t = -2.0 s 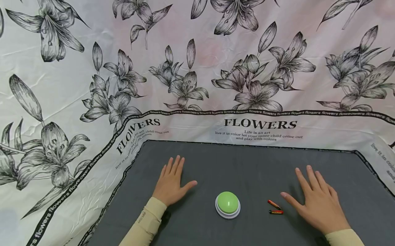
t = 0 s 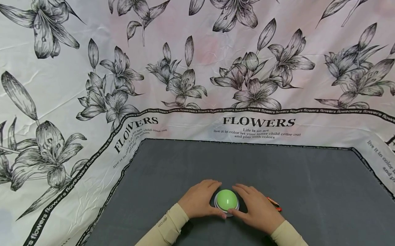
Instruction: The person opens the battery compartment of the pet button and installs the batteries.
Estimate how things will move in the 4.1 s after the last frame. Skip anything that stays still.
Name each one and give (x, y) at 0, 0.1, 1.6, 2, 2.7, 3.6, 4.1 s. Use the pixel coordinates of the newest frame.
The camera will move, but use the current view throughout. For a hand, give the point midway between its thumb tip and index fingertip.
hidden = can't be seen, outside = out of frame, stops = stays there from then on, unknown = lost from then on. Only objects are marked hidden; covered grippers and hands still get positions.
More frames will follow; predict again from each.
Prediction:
green and white round pet button: (226, 202) (227, 201) (229, 190) (228, 189) (228, 186) (229, 190) (230, 189)
left hand: (227, 197) (227, 198) (230, 190) (227, 182) (228, 187) (227, 189) (228, 186)
right hand: (232, 198) (231, 200) (233, 191) (234, 188) (235, 187) (232, 187) (232, 188)

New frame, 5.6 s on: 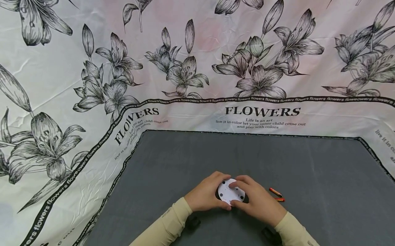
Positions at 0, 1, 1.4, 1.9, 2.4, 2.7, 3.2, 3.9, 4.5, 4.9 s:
white battery cover: (232, 197) hidden hidden (226, 197) (227, 196) (228, 195) (228, 195) (279, 192) (298, 200) (298, 200)
right hand: (233, 194) (232, 199) (232, 201) (232, 201) (233, 201) (233, 200) (233, 198) (281, 195) (302, 205) (300, 202)

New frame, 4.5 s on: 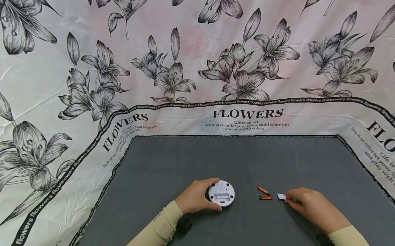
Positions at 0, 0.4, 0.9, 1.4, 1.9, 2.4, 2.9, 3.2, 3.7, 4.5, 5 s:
orange and black battery: (264, 191) (264, 191) (264, 191) (260, 188) (248, 186) (225, 192) (220, 195) stops
right hand: (288, 202) (286, 199) (266, 193) (261, 192) (250, 189) (227, 194) (222, 197) (221, 197) (224, 198) (229, 189) (227, 190)

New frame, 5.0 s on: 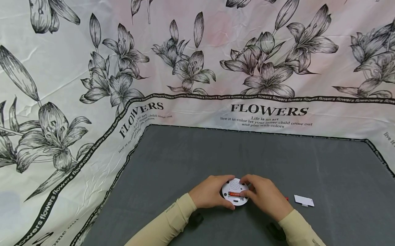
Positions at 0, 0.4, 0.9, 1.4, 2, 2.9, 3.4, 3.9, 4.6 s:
orange and black battery: (287, 199) (287, 199) hidden hidden hidden (279, 199) (277, 198) (255, 191) hidden
right hand: (242, 188) (241, 189) (242, 190) (256, 191) (275, 196) (276, 199) (275, 197) (254, 191) (232, 196)

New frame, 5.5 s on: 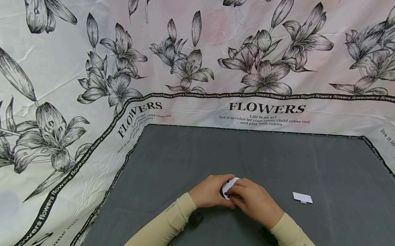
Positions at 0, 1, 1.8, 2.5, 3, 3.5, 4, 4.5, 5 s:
green and white round pet button: (230, 188) (230, 190) (233, 191) (234, 192) (238, 192) stops
white battery cover: (302, 198) (302, 198) (302, 198) (302, 198) (302, 198) (302, 199) (302, 198) (300, 197) (274, 191)
right hand: (232, 196) (231, 196) (231, 193) (235, 191) (260, 190) (304, 200) (305, 203) (304, 202) (279, 196)

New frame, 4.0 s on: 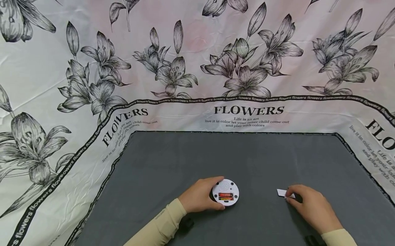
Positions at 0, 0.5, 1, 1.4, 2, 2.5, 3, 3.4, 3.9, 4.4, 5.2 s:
white battery cover: (285, 193) (283, 192) (258, 188) (237, 188) (222, 195) (221, 196) (221, 197) (222, 196) (223, 197) (224, 196) (225, 194)
left hand: (227, 191) (227, 190) (227, 190) (226, 190) (226, 190) (226, 190) (226, 190) (226, 190) (227, 191) (226, 189) (222, 180)
right hand: (288, 198) (287, 197) (264, 193) (244, 194) (230, 200) (229, 200) (225, 188) (224, 190) (225, 190) (230, 185) (231, 183)

